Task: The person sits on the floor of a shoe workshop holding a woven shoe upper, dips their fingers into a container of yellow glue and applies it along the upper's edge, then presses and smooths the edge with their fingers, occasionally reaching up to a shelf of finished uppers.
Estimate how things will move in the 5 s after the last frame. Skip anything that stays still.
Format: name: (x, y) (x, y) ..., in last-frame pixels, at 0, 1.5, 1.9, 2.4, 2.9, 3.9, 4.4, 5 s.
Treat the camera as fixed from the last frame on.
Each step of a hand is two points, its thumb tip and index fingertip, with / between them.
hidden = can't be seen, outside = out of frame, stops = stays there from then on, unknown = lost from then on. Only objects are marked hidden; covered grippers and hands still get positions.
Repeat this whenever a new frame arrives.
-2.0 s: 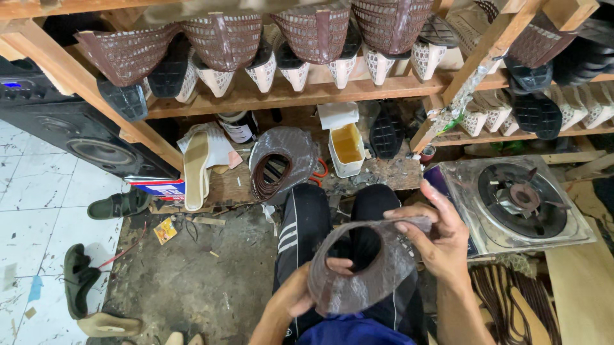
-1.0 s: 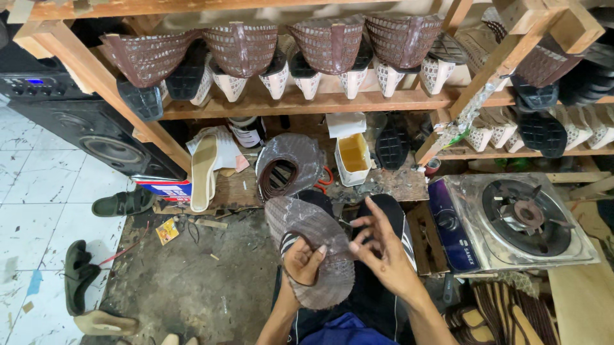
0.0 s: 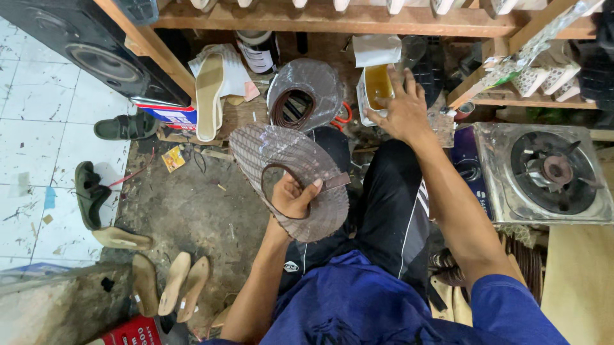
brown woven shoe upper: (291, 180) (316, 193) (287, 211) (291, 228) (286, 239) (320, 224) (309, 224) (328, 177)
left hand: (318, 184)/(316, 170) (316, 169)/(319, 165) (308, 178)/(310, 180) (298, 186)/(307, 187) (292, 180)/(292, 170) (315, 169)/(315, 157) (295, 156)/(296, 140) (336, 165)/(340, 149)
right hand: (370, 111)/(377, 97) (361, 197)/(344, 171) (354, 199)/(336, 175) (346, 200)/(327, 190) (375, 101)/(379, 93) (395, 193)/(347, 172) (390, 215)/(349, 181) (364, 178)/(388, 123)

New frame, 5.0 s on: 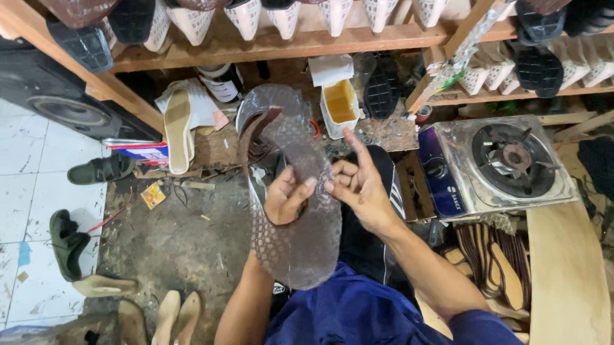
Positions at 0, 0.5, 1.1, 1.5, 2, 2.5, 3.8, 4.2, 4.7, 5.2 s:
brown woven shoe upper: (296, 192) (280, 198) (285, 198) (285, 200) (270, 198) (256, 214) (257, 210) (242, 211) (256, 235) (251, 237)
left hand: (303, 179)/(305, 163) (293, 186)/(299, 175) (299, 182)/(305, 167) (297, 182)/(302, 166) (284, 179)/(285, 163) (287, 197)/(289, 183) (284, 185)/(290, 177) (265, 181)/(268, 175) (288, 198)/(298, 185) (280, 199)/(289, 188)
right hand: (327, 188)/(343, 133) (333, 116)/(341, 106) (356, 180)/(314, 164) (355, 194)/(317, 170) (350, 206)/(318, 183) (339, 122)/(340, 109) (369, 176)/(315, 178) (364, 180)/(318, 182) (336, 173)/(309, 165) (335, 165)/(307, 164)

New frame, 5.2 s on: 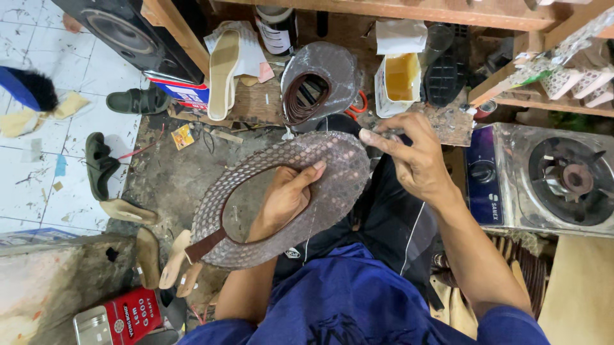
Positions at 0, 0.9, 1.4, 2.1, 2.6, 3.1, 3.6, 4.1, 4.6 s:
brown woven shoe upper: (283, 198) (287, 199) (296, 202) (290, 198) (294, 200) (287, 191) (297, 176) (292, 177) (299, 177)
left hand: (320, 167)/(331, 158) (312, 170)/(322, 168) (327, 168)/(337, 161) (313, 162)/(324, 158) (318, 168)/(328, 157) (320, 182)/(316, 178) (340, 169)/(340, 159) (339, 173)/(343, 161) (330, 166)/(322, 164)
right hand: (388, 144)/(361, 136) (413, 103)/(400, 84) (388, 145)/(364, 135) (379, 155)/(359, 145) (386, 144)/(359, 121) (417, 102)/(400, 82) (394, 142)/(378, 127) (380, 160)/(362, 154) (378, 163)/(354, 164)

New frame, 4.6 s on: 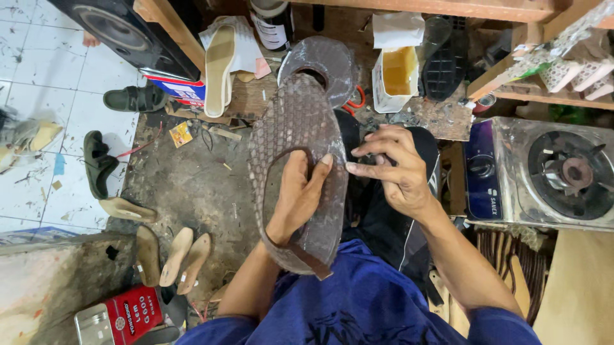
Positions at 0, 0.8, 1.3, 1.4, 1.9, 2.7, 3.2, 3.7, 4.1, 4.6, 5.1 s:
brown woven shoe upper: (297, 172) (302, 158) (302, 155) (309, 158) (305, 151) (309, 152) (289, 151) (288, 154) (276, 149) (367, 134) (359, 178)
left hand: (329, 161)/(321, 159) (332, 160)/(334, 144) (329, 155)/(316, 163) (329, 154)/(316, 162) (317, 147)/(313, 133) (310, 142)/(308, 132) (327, 156)/(331, 135) (336, 169)/(346, 136) (305, 128)/(310, 121) (325, 131)/(324, 113) (324, 157)/(363, 167)
right hand: (377, 157)/(352, 158) (403, 130)/(386, 120) (372, 169)/(353, 156) (374, 169)/(354, 153) (371, 186)/(347, 174) (374, 187)/(343, 191) (378, 161)/(354, 156) (384, 151)/(367, 132) (365, 171)/(405, 103) (387, 177)/(440, 131) (390, 178)/(450, 121)

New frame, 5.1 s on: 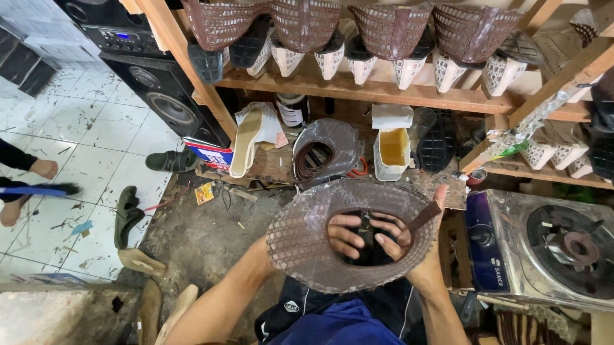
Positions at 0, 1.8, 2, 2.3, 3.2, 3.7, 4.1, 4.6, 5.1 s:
brown woven shoe upper: (326, 150) (326, 150) (326, 150) (326, 150) (326, 150) (326, 150) (320, 147) (313, 148) (350, 186)
right hand: (381, 237)/(430, 189) (403, 206)/(438, 181) (402, 204)/(437, 181) (402, 204)/(436, 180) (401, 216)/(430, 191) (399, 215)/(425, 190) (398, 215)/(423, 190) (399, 215)/(423, 190) (385, 194)/(438, 160)

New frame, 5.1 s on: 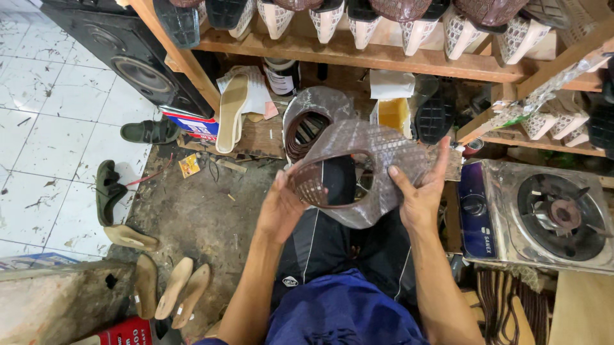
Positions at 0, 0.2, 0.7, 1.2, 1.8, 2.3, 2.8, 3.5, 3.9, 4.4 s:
brown woven shoe upper: (357, 172) (366, 183) (375, 182) (371, 230) (305, 171) (318, 148) (318, 158) (320, 176) (289, 184) (291, 209)
left hand: (284, 177)/(303, 163) (296, 192)/(325, 174) (312, 184)/(310, 155) (363, 262)/(378, 257) (323, 195)/(329, 182) (336, 189)/(344, 175) (328, 182)/(333, 168) (327, 179)/(327, 164) (320, 173)/(324, 159) (318, 172)/(324, 168)
right hand: (388, 173)/(444, 136) (387, 178)/(450, 141) (418, 173)/(499, 147) (394, 167)/(420, 105) (406, 145)/(393, 129) (383, 182)/(359, 163) (382, 186)/(356, 175) (379, 187)/(348, 175) (406, 147)/(386, 129) (404, 146)/(392, 140)

